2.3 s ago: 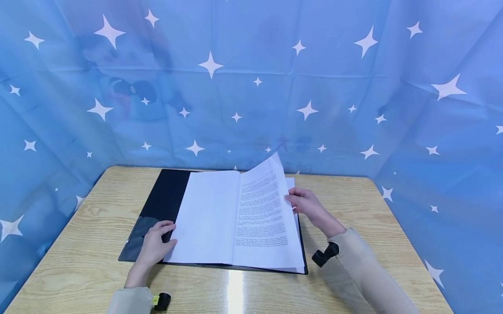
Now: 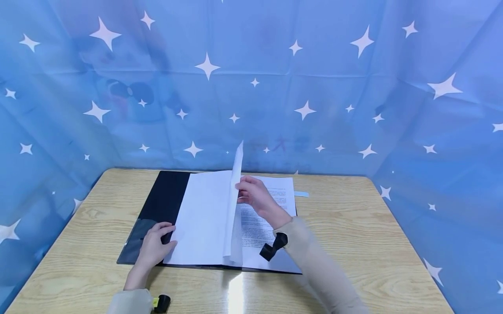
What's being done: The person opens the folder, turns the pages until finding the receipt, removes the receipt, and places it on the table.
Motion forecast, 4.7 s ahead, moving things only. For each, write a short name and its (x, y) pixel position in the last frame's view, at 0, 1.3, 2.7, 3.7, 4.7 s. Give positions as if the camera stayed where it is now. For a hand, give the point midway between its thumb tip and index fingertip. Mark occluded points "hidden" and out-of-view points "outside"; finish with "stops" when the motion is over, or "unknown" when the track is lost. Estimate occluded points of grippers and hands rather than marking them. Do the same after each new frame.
white printed page: (233, 208) (214, 216) (209, 217) stops
left hand: (180, 235) (188, 224) (187, 234) (179, 234) (179, 239)
right hand: (243, 186) (216, 191) (207, 192) (220, 194) (270, 188)

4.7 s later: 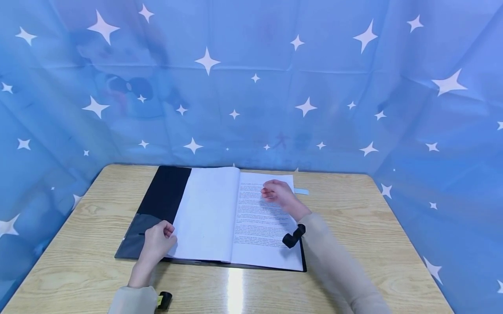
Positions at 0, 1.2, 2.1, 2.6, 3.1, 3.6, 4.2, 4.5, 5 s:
right hand: (270, 186) (302, 174) (301, 169) (297, 171) (296, 171) (297, 172) (294, 173) (291, 175) (290, 179)

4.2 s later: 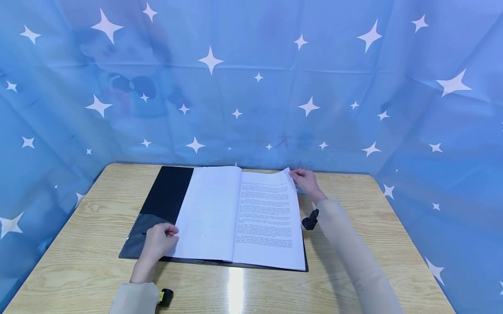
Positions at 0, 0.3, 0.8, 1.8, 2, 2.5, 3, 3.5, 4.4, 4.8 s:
white printed page: (267, 218) (267, 217) (267, 216) (267, 215) (267, 215) (267, 215) (266, 214) (265, 213) (257, 209) (251, 207)
right hand: (296, 173) (293, 175) (292, 179) (295, 182) (296, 183) (297, 190) (296, 195) (294, 198) (276, 192) (261, 185)

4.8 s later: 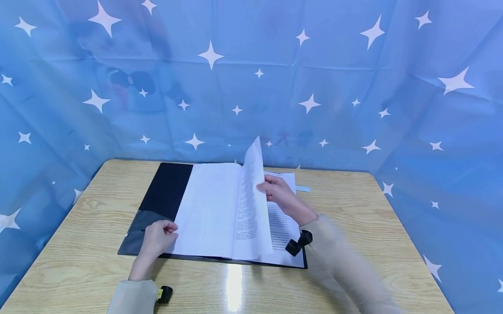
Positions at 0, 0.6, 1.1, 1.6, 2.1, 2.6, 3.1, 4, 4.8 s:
white printed page: (251, 204) (236, 203) (224, 206) (215, 210) (213, 212) (212, 213) (210, 210) stops
left hand: (181, 234) (181, 233) (183, 230) (184, 221) (194, 220) (189, 227) (185, 226) (181, 228) (183, 233)
right hand: (261, 183) (242, 180) (228, 182) (214, 186) (207, 190) (205, 193) (203, 192) (232, 191) (250, 190)

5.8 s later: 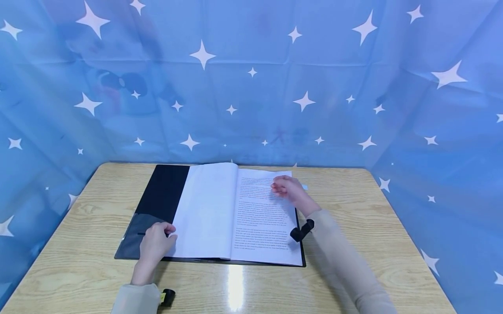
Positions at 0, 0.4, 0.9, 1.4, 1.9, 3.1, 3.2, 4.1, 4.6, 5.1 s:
white printed page: (265, 215) (265, 215) (265, 215) (265, 215) (265, 215) (265, 210) (265, 209) (263, 206) (260, 203) (258, 201)
right hand: (280, 181) (292, 175) (304, 169) (304, 166) (300, 167) (296, 172) (295, 172) (291, 173) (288, 175) (283, 175)

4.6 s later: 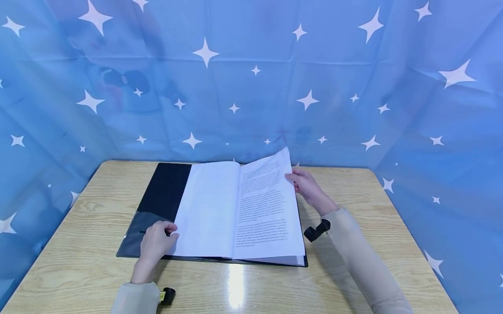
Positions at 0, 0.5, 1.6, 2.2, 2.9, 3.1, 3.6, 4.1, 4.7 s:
white printed page: (265, 207) (263, 205) (251, 201) (237, 199) (224, 202) (221, 204) (216, 207) stops
left hand: (181, 234) (181, 234) (182, 235) (182, 234) (181, 234) (182, 234) (188, 224) (202, 227) (193, 232)
right hand: (291, 174) (285, 175) (263, 171) (246, 170) (231, 173) (228, 176) (220, 181) (213, 184) (210, 184)

